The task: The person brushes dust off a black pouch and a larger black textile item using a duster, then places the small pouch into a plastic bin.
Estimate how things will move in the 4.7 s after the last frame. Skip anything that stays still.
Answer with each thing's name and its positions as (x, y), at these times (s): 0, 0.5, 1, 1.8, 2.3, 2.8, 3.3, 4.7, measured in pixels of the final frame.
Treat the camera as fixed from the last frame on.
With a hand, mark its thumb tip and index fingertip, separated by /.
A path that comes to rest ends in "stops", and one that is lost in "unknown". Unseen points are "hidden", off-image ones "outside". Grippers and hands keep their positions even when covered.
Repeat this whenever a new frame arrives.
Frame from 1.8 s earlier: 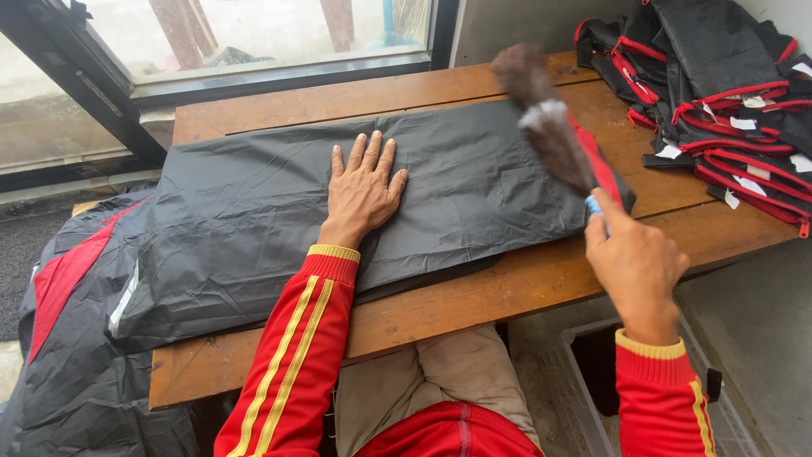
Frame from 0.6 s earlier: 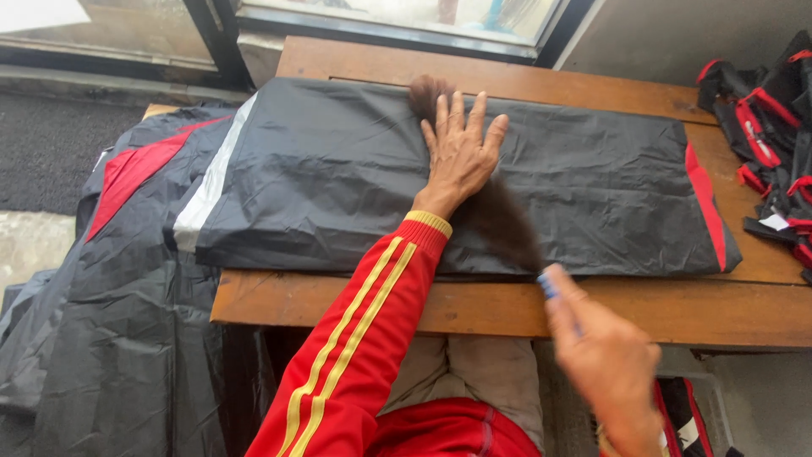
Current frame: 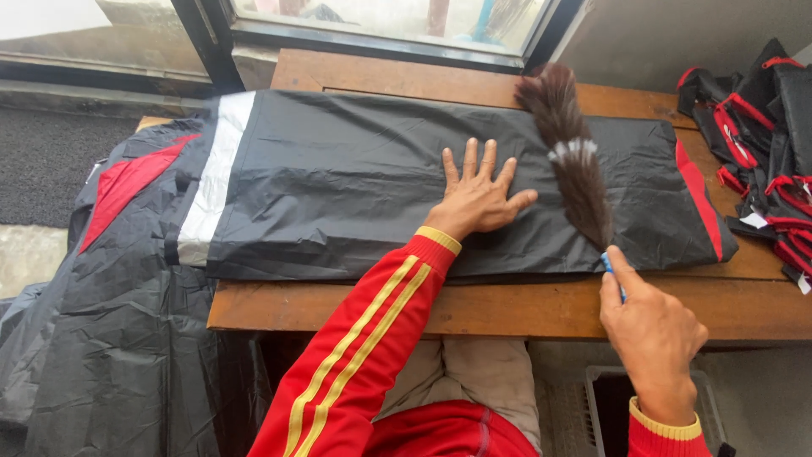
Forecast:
brown feather duster with blue handle: (577, 169) (398, 230) (434, 195) (296, 229) (302, 202) (374, 195) (294, 182) (385, 147)
left hand: (533, 186)/(512, 160) (558, 174)/(529, 152) (490, 128)/(464, 120) (453, 167)/(424, 132) (454, 167)/(425, 129) (434, 137)/(402, 113) (243, 100)/(256, 114) (212, 90)/(207, 121)
right hand: (609, 283)/(614, 251) (513, 324)/(504, 289) (477, 284)/(473, 246) (406, 339)/(386, 299) (397, 312)/(395, 287) (430, 275)/(429, 235) (359, 298)/(356, 253) (404, 299)/(407, 246)

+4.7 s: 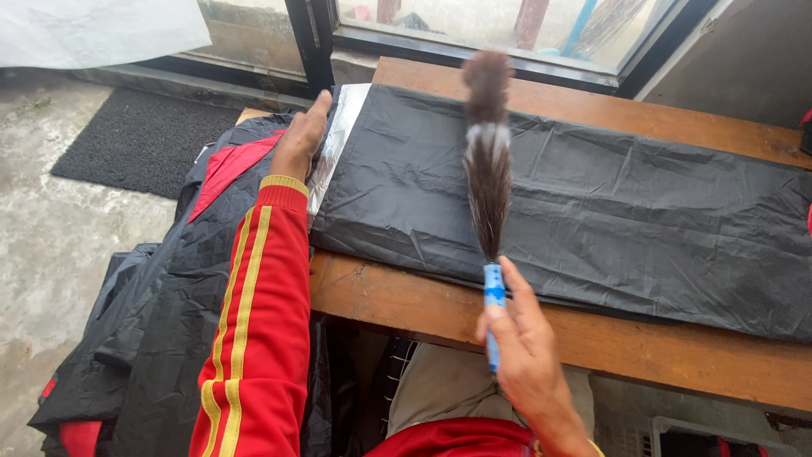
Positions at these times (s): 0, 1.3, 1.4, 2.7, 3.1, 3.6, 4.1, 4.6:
brown feather duster with blue handle: (488, 163) (585, 209) (636, 215) (718, 223) (662, 253) (639, 220) (752, 147) (767, 125)
large black fabric cover with silver stripe: (533, 203) (533, 203) (533, 203) (533, 203) (533, 203) (539, 211) stops
left hand: (328, 94)/(315, 121) (513, 123)/(494, 76) (547, 134)/(532, 89) (613, 303)/(622, 279) (582, 299)/(617, 284) (525, 270)/(548, 250) (546, 238)/(536, 240) (484, 231)/(497, 239)
right hand: (488, 312)/(494, 261) (592, 343)/(601, 295) (623, 351)/(637, 305) (784, 400)/(801, 363) (740, 399)/(760, 369) (703, 350)/(695, 319) (719, 312)/(751, 279) (786, 287)/(747, 260)

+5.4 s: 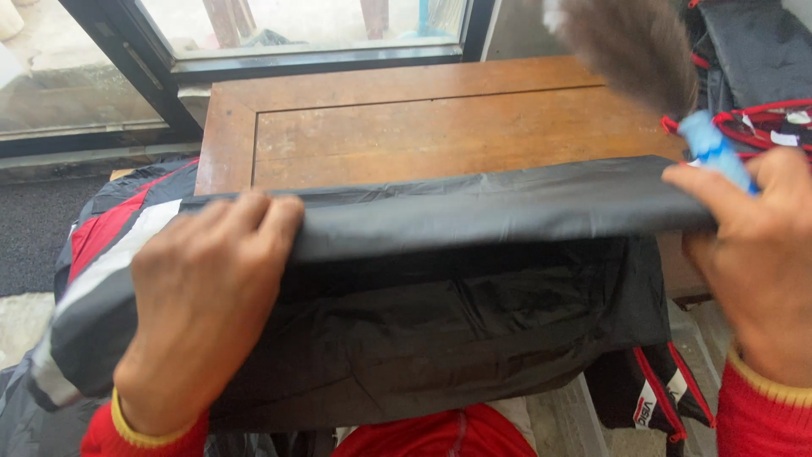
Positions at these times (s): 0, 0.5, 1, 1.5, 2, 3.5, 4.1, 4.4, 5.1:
brown feather duster with blue handle: (603, 19) (563, 46) (528, 69) (498, 89) (528, 111) (181, 153) (492, 92) (291, 125) (515, 91)
large black fabric cover with silver stripe: (406, 273) (398, 186) (398, 194) (397, 202) stops
left hand: (276, 238)/(280, 233) (287, 44)/(298, 16) (323, 90)/(330, 42) (376, 148)/(364, 115) (397, 186)/(375, 142) (376, 172)/(374, 131) (244, 122)/(224, 115) (221, 125)/(201, 119) (292, 128)/(274, 105)

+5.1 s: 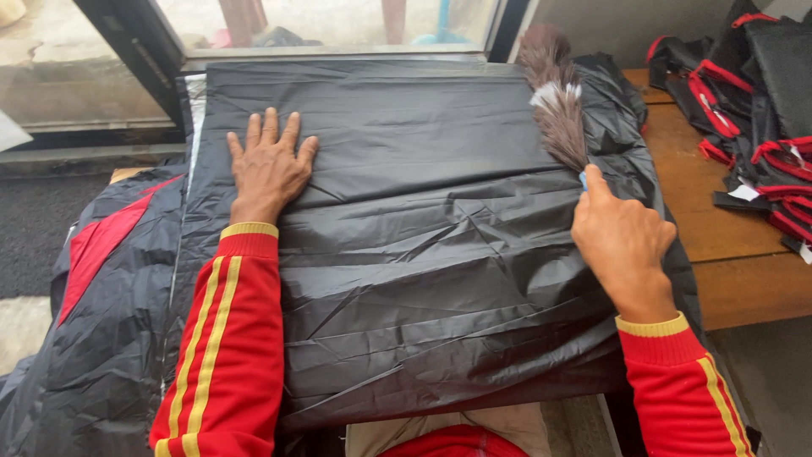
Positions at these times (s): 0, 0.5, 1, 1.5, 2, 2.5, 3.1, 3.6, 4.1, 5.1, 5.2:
brown feather duster with blue handle: (558, 108) (590, 141) (501, 286) outside (664, 278) (497, 327) (446, 353) (418, 253) (450, 132) (408, 92) (403, 109)
large black fabric cover with silver stripe: (419, 222) (419, 222) (419, 222) (419, 222) (419, 222) (419, 222) (431, 210) (414, 354) (428, 304) (439, 273) (437, 273)
left hand: (315, 139)/(295, 114) (316, 140)/(295, 115) (303, 138)/(288, 119) (313, 128)/(292, 111) (387, 156)/(370, 123) outside/(446, 353) (270, 380)/(265, 342) (43, 379)/(45, 380) (59, 292)/(105, 237) (336, 179)/(316, 160) (337, 186)/(315, 169)
right hand: (588, 202)/(593, 170) (635, 265)/(639, 224) (652, 443)/(646, 396) outside (809, 448)/(783, 432) (643, 400)/(674, 396) (676, 337)/(685, 360) outside (684, 210)/(758, 197) (525, 187)/(541, 165) (524, 184)/(552, 170)

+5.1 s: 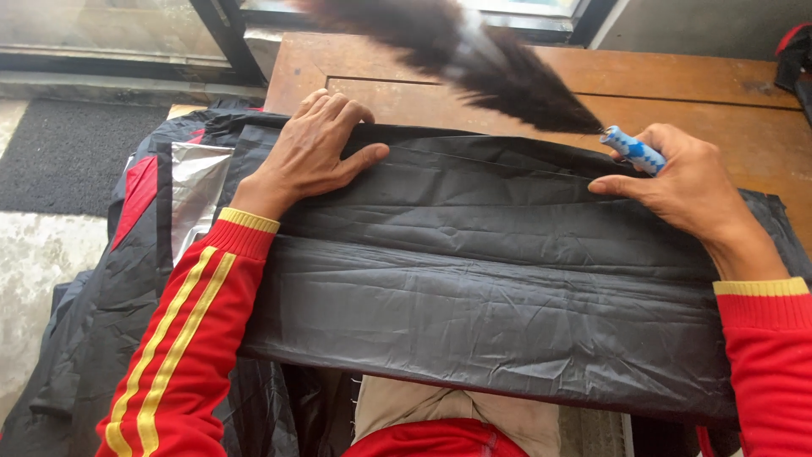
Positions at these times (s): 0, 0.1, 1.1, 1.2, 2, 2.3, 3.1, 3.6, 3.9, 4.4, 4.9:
brown feather duster with blue handle: (480, 57) (471, 76) (470, 74) (479, 60) (281, 132) (302, 145) (297, 139) (284, 142) (293, 118) (400, 100) (399, 123)
large black fabric cover with silver stripe: (476, 260) (473, 261) (492, 211) (493, 206) (431, 169) (441, 176) (450, 173) (471, 170) (492, 193) stops
left hand: (385, 148)/(367, 124) (385, 155)/(365, 132) (385, 101)/(370, 93) (397, 101)/(380, 84) (227, 290)/(191, 291) (223, 271)/(205, 266) (176, 255)/(162, 251) (199, 253)/(194, 247) (155, 228)/(155, 221) (375, 95)/(377, 72) (379, 96)/(375, 86)
right hand: (594, 187)/(620, 163) (594, 184)/(632, 173) (611, 138)/(660, 133) (620, 129)/(662, 117) (416, 231)/(438, 226) (417, 232)/(439, 238) (416, 234)/(433, 241) (410, 234)/(425, 241) (413, 221)/(423, 230) (443, 286)/(476, 224) (463, 288)/(471, 231)

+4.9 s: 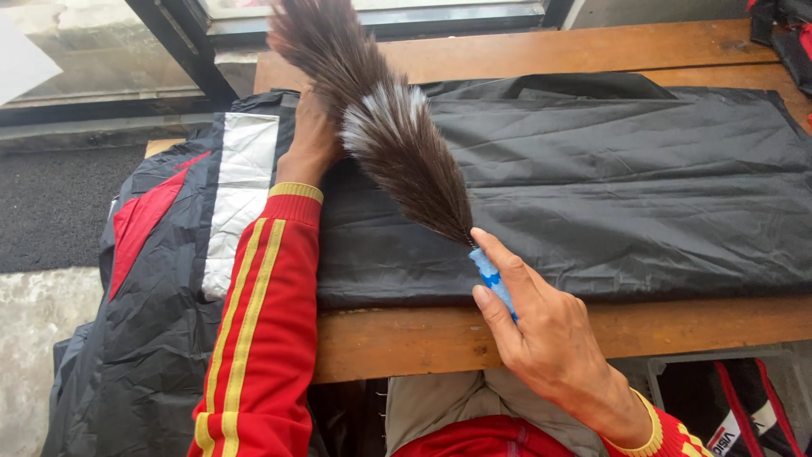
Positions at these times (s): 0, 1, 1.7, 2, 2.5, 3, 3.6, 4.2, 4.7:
brown feather duster with blue handle: (393, 133) (400, 169) (496, 115) (430, 209) (602, 96) (595, 184) (744, 134) outside (717, 154)
left hand: (361, 105)/(355, 96) (313, 100)/(310, 100) (308, 91)/(305, 94) (311, 89)/(307, 90) (438, 107)/(425, 80) (492, 104)/(485, 96) (508, 94)/(493, 89) stops
right hand: (484, 292)/(482, 232) (528, 305)/(504, 257) (558, 242)/(543, 192) (560, 302)/(536, 256) (678, 245)/(673, 196) (712, 314)/(697, 265) outside/(807, 234) outside (789, 292)/(785, 255)

